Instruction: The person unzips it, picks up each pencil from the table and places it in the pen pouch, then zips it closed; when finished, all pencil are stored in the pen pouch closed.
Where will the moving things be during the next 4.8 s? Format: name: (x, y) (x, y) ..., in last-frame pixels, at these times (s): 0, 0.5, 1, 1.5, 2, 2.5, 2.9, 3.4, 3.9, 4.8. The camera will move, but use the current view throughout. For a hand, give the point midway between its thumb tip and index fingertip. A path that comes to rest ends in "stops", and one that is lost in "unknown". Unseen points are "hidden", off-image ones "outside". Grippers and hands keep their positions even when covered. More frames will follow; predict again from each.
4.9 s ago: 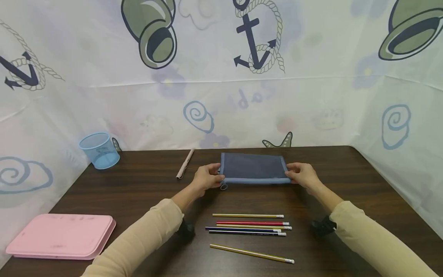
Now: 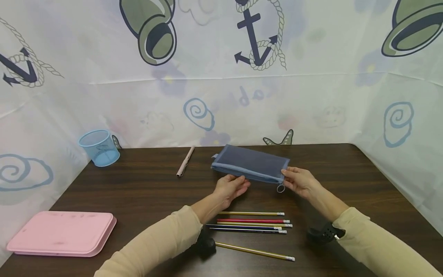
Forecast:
blue mesh zipper pen pouch: (251, 164) (250, 168) (248, 166) (256, 174) (262, 172) (264, 171) (266, 170) (265, 171) (263, 173) (262, 174)
yellow pencil: (248, 213) (248, 213) (248, 213) (248, 213) (248, 213) (248, 213) (246, 213) (236, 185) (255, 173) hidden
left hand: (238, 177) (238, 176) (242, 177) (242, 181) (241, 193) (234, 211) (229, 214) (226, 190) (249, 175) (254, 172)
right hand: (275, 170) (270, 167) (249, 177) (258, 167) (265, 164) (267, 164) (268, 163) (267, 164) (263, 166) (260, 168)

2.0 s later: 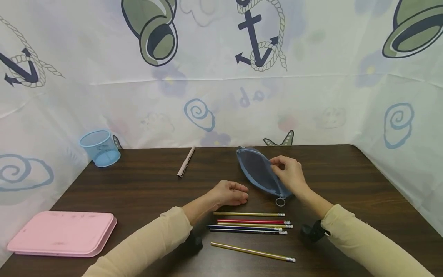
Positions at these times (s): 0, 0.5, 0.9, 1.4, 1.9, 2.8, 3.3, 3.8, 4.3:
yellow pencil: (249, 214) (249, 214) (246, 214) (236, 185) (255, 174) hidden hidden hidden hidden
left hand: (241, 193) (235, 212) (229, 214) (227, 190) (250, 175) (254, 173) (244, 208) (238, 220) (236, 220)

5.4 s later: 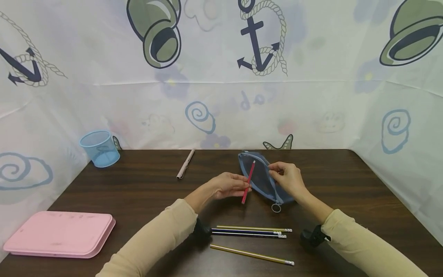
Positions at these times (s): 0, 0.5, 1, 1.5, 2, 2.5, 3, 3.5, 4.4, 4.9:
red pencil: (248, 182) (258, 178) (264, 178) hidden hidden hidden hidden hidden hidden hidden
yellow pencil: (254, 229) (254, 229) (254, 229) (254, 229) (254, 229) (254, 229) (254, 227) (256, 227) (245, 185) (258, 178)
left hand: (243, 182) (252, 175) (255, 176) (258, 191) (240, 222) (239, 226) (238, 226) (238, 226) (238, 189) (253, 178)

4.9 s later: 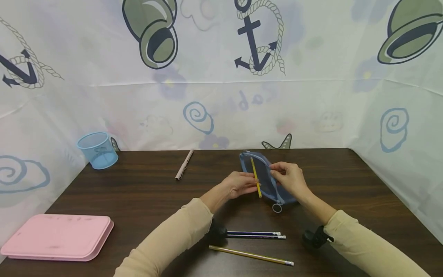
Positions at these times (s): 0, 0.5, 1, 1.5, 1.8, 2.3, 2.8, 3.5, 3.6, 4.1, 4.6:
dark blue pencil: (243, 232) (243, 232) (243, 232) (243, 232) (243, 232) (243, 232) (244, 231) (240, 206) (239, 199) (254, 179) (261, 177)
left hand: (251, 178) (257, 177) (260, 192) (236, 227) (233, 230) (233, 231) (232, 230) (230, 209) (231, 201) (248, 177) (254, 174)

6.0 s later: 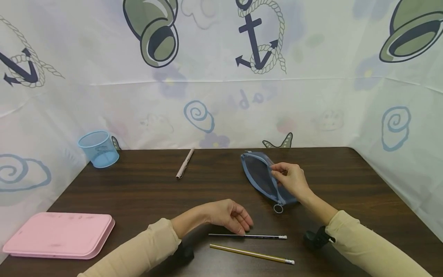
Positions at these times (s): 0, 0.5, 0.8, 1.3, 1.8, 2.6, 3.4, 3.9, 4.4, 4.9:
black pencil: (248, 236) (248, 236) (248, 236) (250, 237) (251, 238) (240, 199) (258, 178) (265, 173) hidden hidden
left hand: (240, 230) (240, 234) (239, 234) (239, 236) (239, 237) (233, 200) (251, 174) (257, 173) (265, 207) (246, 252)

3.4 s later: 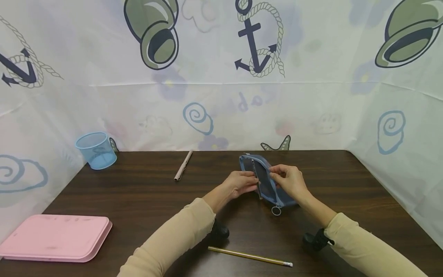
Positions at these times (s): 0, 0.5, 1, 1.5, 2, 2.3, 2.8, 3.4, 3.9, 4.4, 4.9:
yellow pencil: (251, 256) (251, 256) (251, 256) (251, 256) (251, 256) (252, 258) (253, 249) (240, 198) (250, 183) (258, 181) (261, 181)
left hand: (250, 176) (255, 175) (263, 209) (245, 254) (242, 256) (242, 255) (241, 247) (235, 197) (245, 180) (253, 177) (254, 177)

